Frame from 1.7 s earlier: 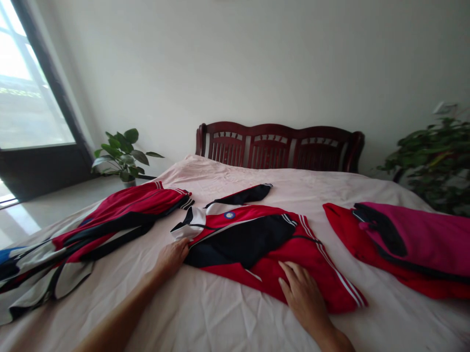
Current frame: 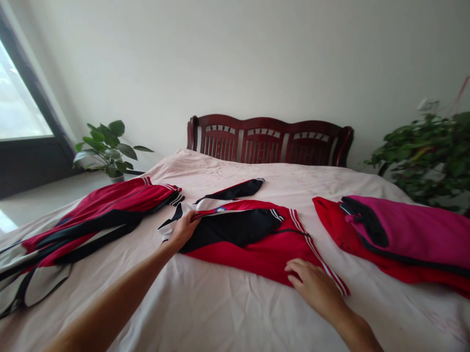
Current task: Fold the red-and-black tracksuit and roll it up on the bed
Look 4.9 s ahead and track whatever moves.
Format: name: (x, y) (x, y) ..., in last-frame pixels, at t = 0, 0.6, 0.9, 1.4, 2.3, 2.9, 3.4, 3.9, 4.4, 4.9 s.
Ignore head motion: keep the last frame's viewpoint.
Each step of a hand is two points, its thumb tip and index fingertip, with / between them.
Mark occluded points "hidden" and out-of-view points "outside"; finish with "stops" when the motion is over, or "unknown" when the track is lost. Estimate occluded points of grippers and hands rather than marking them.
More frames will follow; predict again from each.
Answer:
red-and-black tracksuit jacket: (246, 235) (242, 232) (241, 233) (238, 233) (241, 230) (240, 234) (235, 251) (233, 258) (237, 254) (237, 251)
left hand: (199, 217)/(199, 219) (189, 212)/(191, 217) (190, 215)/(188, 225) (179, 243)/(183, 231) (171, 237)/(177, 237) (167, 249)/(179, 243) (143, 256)/(158, 253) (224, 283)/(235, 258) (183, 237)/(187, 238) (206, 209)/(199, 205)
right hand: (292, 274)/(284, 272) (300, 264)/(298, 265) (290, 245)/(294, 249) (281, 220)/(276, 216) (312, 242)/(302, 238) (330, 285)/(302, 261) (337, 307)/(306, 286) (238, 292)/(233, 261) (307, 264)/(300, 267) (268, 217)/(269, 213)

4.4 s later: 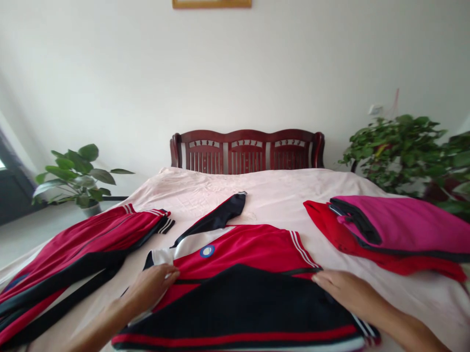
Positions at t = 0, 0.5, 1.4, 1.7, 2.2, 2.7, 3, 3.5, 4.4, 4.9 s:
red-and-black tracksuit jacket: (241, 279) (240, 272) (237, 279) (237, 280) (228, 276) (221, 277) (229, 283) (233, 285) (229, 283) (234, 290)
left hand: (178, 272)/(182, 271) (200, 231)/(191, 227) (185, 258)/(188, 257) (191, 245)/(182, 252) (194, 239)/(197, 239) (183, 241)/(174, 247) (187, 243)/(179, 251) (203, 250)/(202, 254) (232, 240)/(221, 222) (211, 279)/(222, 248)
right hand: (314, 277)/(307, 280) (266, 229)/(266, 224) (302, 258)/(291, 259) (292, 256)/(280, 257) unknown

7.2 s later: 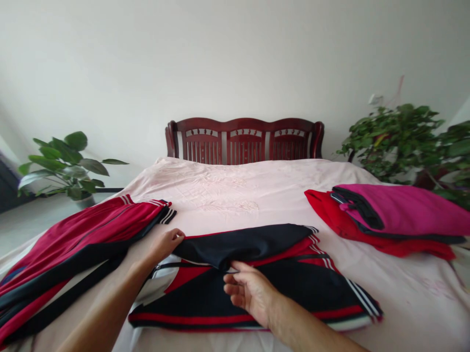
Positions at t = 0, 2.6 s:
left hand: (184, 236)/(184, 239) (309, 258)/(299, 238)
right hand: (230, 272)/(229, 260) (330, 248)/(324, 269)

